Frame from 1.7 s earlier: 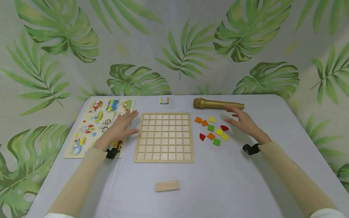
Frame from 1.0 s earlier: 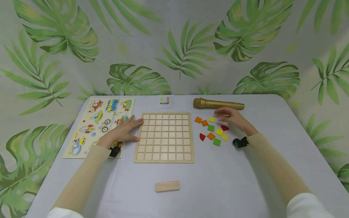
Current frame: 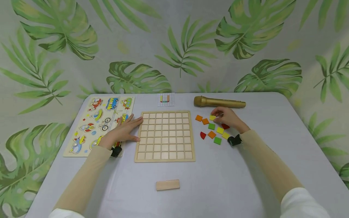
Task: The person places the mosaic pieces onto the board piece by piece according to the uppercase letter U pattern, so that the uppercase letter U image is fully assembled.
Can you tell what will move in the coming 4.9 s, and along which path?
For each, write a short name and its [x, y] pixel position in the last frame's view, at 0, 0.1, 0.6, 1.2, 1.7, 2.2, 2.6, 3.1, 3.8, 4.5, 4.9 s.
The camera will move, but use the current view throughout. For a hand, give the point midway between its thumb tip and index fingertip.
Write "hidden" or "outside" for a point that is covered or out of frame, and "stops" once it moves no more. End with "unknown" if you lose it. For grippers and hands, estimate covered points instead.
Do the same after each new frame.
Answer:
yellow square tile: [213, 117] [213, 118] [210, 116] [188, 118] [166, 120] [154, 121] stops
right hand: [214, 117] [214, 118] [212, 117] [190, 117] [168, 120] [156, 121] [155, 121] [157, 120] [196, 116] [226, 120] [225, 124]

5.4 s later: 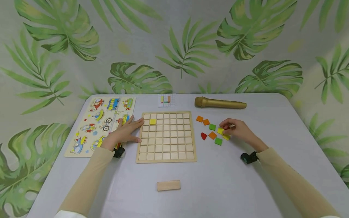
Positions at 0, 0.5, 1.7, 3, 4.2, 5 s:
yellow square tile: [220, 131] [221, 131] [191, 128] [152, 128] stops
right hand: [223, 129] [222, 130] [194, 125] [157, 125] [177, 123] [217, 126]

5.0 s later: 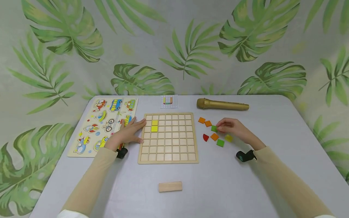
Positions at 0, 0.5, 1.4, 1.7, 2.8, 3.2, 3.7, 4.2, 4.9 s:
yellow square tile: [228, 138] [228, 138] [230, 139] [230, 140] [181, 133] [162, 132] [154, 134] stops
right hand: [219, 127] [230, 130] [231, 138] [231, 136] [183, 130] [165, 129] [157, 132] [158, 133] [183, 126]

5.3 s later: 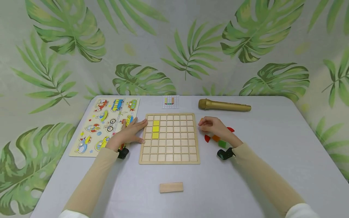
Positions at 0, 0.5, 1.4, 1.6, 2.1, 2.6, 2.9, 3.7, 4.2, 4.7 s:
red quarter-circle tile: [207, 139] [207, 139] [206, 138] [206, 137] [205, 138] [190, 137] [176, 138] [155, 142] stops
right hand: [201, 127] [210, 129] [208, 137] [208, 138] [207, 138] [192, 135] [178, 136] [157, 140] stops

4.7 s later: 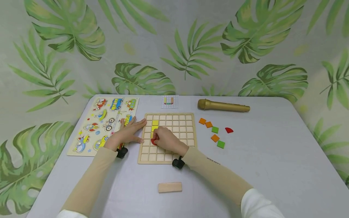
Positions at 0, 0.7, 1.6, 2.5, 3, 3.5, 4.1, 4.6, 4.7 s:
green square tile: [221, 144] [221, 144] [221, 144] [221, 144] [221, 144] [221, 144] [208, 140] [183, 139] [179, 138]
right hand: [157, 140] [159, 140] [214, 126] [225, 135] [224, 141] [223, 143] [211, 138] [185, 135] [181, 135]

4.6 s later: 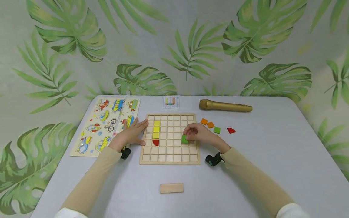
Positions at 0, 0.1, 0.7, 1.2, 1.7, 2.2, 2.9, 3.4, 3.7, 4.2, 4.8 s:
green square tile: [184, 139] [180, 139] [164, 141] stops
green square tile: [217, 130] [217, 130] [217, 130] [217, 130] [217, 130] [217, 130] [217, 130] [217, 130] [217, 130] [218, 130] [207, 131]
right hand: [187, 136] [182, 136] [167, 138] [165, 140] [166, 140] [186, 132] [221, 125] [221, 127] [220, 128] [221, 129] [209, 128]

